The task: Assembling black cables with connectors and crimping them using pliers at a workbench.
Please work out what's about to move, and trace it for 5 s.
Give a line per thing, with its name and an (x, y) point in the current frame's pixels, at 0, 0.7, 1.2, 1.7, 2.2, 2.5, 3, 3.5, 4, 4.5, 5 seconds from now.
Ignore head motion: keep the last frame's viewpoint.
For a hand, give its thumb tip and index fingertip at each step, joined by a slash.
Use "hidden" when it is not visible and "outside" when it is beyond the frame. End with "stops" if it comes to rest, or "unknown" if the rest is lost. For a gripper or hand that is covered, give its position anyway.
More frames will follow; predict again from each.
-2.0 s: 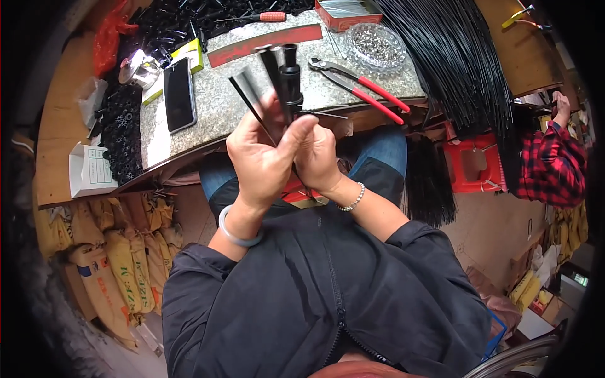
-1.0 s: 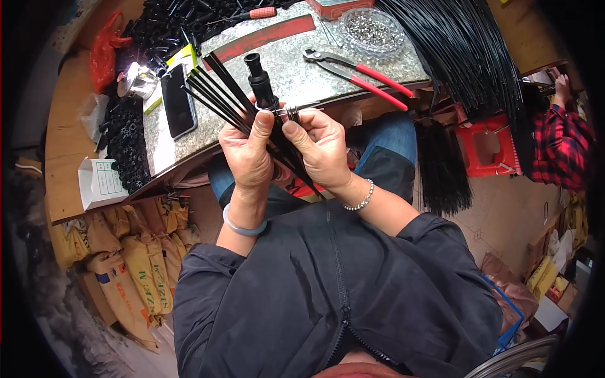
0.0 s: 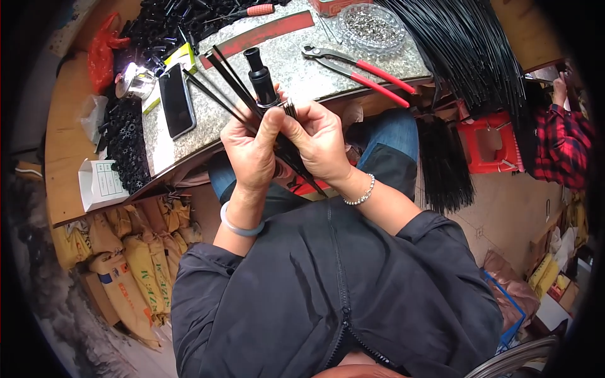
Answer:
bundle of black rods with tubular connector: (274, 128) (270, 125) (270, 127) (264, 127) (263, 130) (263, 129) (265, 129) (268, 129) (245, 122) (245, 136) (242, 133)
left hand: (274, 107)/(272, 89) (259, 111)/(257, 94) (261, 115)/(258, 93) (256, 114)/(260, 95) (253, 123)/(253, 92) (255, 120)/(256, 98) (250, 123)/(252, 91) (252, 128)/(263, 97) (258, 136)/(272, 73) (274, 107)/(268, 80) (275, 101)/(280, 87)
right hand: (280, 120)/(282, 120) (276, 120)/(276, 115) (274, 123)/(276, 121) (275, 123)/(273, 119) (274, 126)/(276, 122) (276, 121)/(273, 118) (279, 123)/(276, 120) (282, 119)/(278, 127) (262, 172)/(268, 150) (248, 173)/(262, 85) (275, 134)/(275, 130)

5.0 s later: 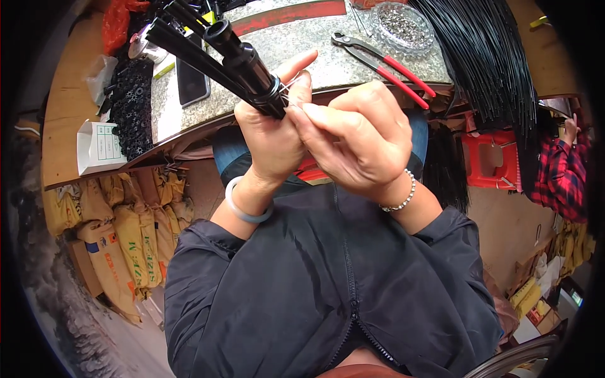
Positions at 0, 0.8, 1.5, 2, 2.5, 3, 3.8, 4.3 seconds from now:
bundle of black rods with tubular connector: (270, 104) (256, 98) (270, 86) (268, 94) (273, 108) (281, 107) (275, 96) (276, 97)
red-handled pliers: (382, 64) (381, 65) (386, 105) (377, 116) (368, 168) (365, 146) (383, 124) (416, 88)
left hand: (307, 78)/(314, 65) (290, 75)/(298, 55) (296, 63)/(305, 51) (300, 72)/(301, 55) (312, 90)/(315, 82) (318, 87)/(324, 85) (316, 84)/(325, 60) (318, 67)/(324, 52)
right hand: (305, 110)/(311, 104) (387, 75)/(395, 71) (404, 132)/(404, 108) (401, 147)/(412, 133) (394, 229)/(365, 188) (376, 186)/(366, 128) (399, 153)/(413, 138) (407, 144)/(410, 144)

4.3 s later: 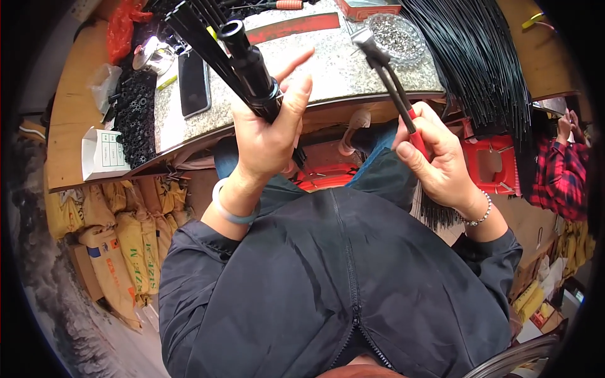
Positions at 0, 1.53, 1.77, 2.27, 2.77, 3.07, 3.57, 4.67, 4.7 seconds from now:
bundle of black rods with tubular connector: (270, 112) (269, 107) (269, 110) (270, 123) (278, 126) (277, 123) (287, 121) (279, 118) (284, 118)
red-handled pliers: (399, 99) (367, 110) (367, 111) (358, 141) (354, 170) (352, 153) (351, 154) (386, 31) (385, 44)
left hand: (308, 83)/(315, 68) (291, 84)/(299, 73) (292, 87)/(301, 81) (301, 102)/(314, 91) (314, 105)/(321, 91) (308, 99)/(320, 88) (319, 99)/(330, 86) (314, 99)/(321, 81) (318, 99)/(326, 81)
right hand: (395, 153)/(398, 153) (390, 133)/(398, 114) (392, 135)/(404, 118) (370, 168)/(373, 118) (375, 224)/(357, 201) (374, 187)/(348, 141) (367, 169)/(367, 194) (384, 43)/(388, 33) (377, 52)/(381, 42)

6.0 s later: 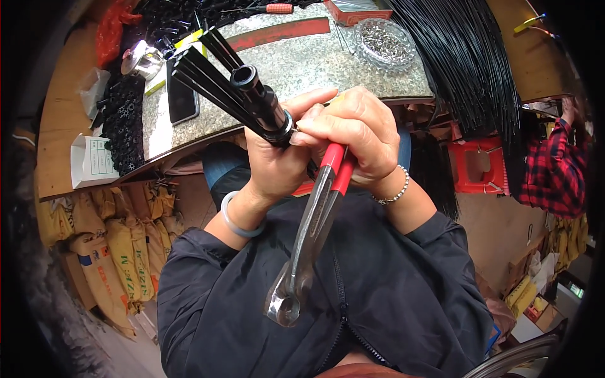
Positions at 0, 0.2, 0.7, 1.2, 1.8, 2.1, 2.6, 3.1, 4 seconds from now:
bundle of black rods with tubular connector: (280, 134) (280, 134) (256, 121) (260, 128) (270, 132) (258, 125) (263, 132) (194, 120) (403, 133)
red-handled pliers: (318, 213) (318, 210) (327, 65) (352, 154) (362, 156) (347, 155) (358, 156) (333, 81) (327, 78)
left hand: (316, 114)/(326, 94) (316, 116)/(325, 94) (289, 96)/(302, 79) (297, 106)/(312, 99) (305, 110)/(314, 103) (297, 101)/(309, 88) (297, 113)/(308, 95) (192, 73)/(223, 45) (329, 168)/(332, 147)
right hand: (296, 143)/(308, 125) (296, 140)/(308, 122) (330, 110)/(315, 86) (373, 182)/(362, 169) (383, 189)/(388, 183) (367, 180)/(349, 170) (379, 183)/(384, 175) (346, 102)/(346, 76) (326, 154)/(332, 164)

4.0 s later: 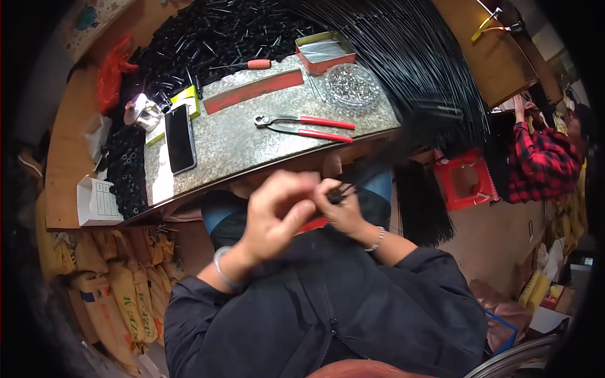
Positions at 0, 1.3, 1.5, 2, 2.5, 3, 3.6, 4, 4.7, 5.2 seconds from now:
bundle of black rods with tubular connector: (373, 165) (300, 198) (300, 177) (300, 178) (297, 178) (295, 180) (297, 180) (297, 181) (301, 185) (295, 181)
small round black cap: hidden hidden hidden (178, 108) (281, 102) (285, 112) (288, 129) (283, 136) (295, 149) (274, 137)
left hand: (309, 204)/(311, 187) (140, 162)/(136, 158) (139, 165)/(135, 162) (167, 116)/(171, 96) (259, 110)/(277, 82) (264, 119)/(279, 92) (280, 146)/(284, 118) (274, 157)/(276, 130) (279, 166)/(281, 138) (285, 156)/(280, 119)
right hand: (308, 194)/(315, 202) (352, 166)/(341, 143) (315, 154)/(329, 130) (289, 158)/(297, 151) (292, 162)/(283, 153) (283, 160)/(284, 159) (300, 157)/(281, 156) (301, 165)/(282, 161) (312, 163)/(276, 154) (282, 164)/(281, 156)

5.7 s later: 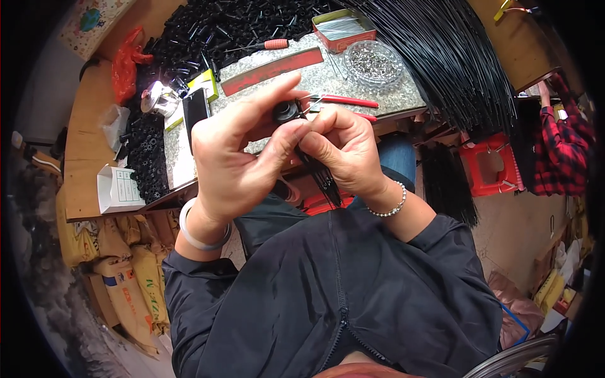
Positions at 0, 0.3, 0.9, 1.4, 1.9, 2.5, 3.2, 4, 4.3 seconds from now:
bundle of black rods with tubular connector: (315, 163) (314, 164) (312, 159) (304, 157) (303, 162) (297, 162) (283, 161) (246, 164) (245, 154)
small round black cap: (286, 112) (285, 115) (287, 119) (280, 117) (279, 131) (278, 134) (262, 137) (221, 146) (234, 135)
left hand: (297, 125)/(297, 85) (303, 127)/(302, 95) (309, 136)/(302, 84) (300, 130)/(294, 71) (300, 138)/(304, 87) (298, 143)/(309, 86) (322, 126)/(333, 113) (246, 119)/(269, 106) (253, 110)/(274, 103)
right hand: (307, 138)/(306, 137) (309, 143)/(313, 108) (330, 120)/(340, 109) (314, 139)/(285, 164) (319, 135)/(282, 165) (282, 175)/(277, 151) (274, 177)/(269, 160) (334, 116)/(343, 106) (347, 125)/(350, 119)

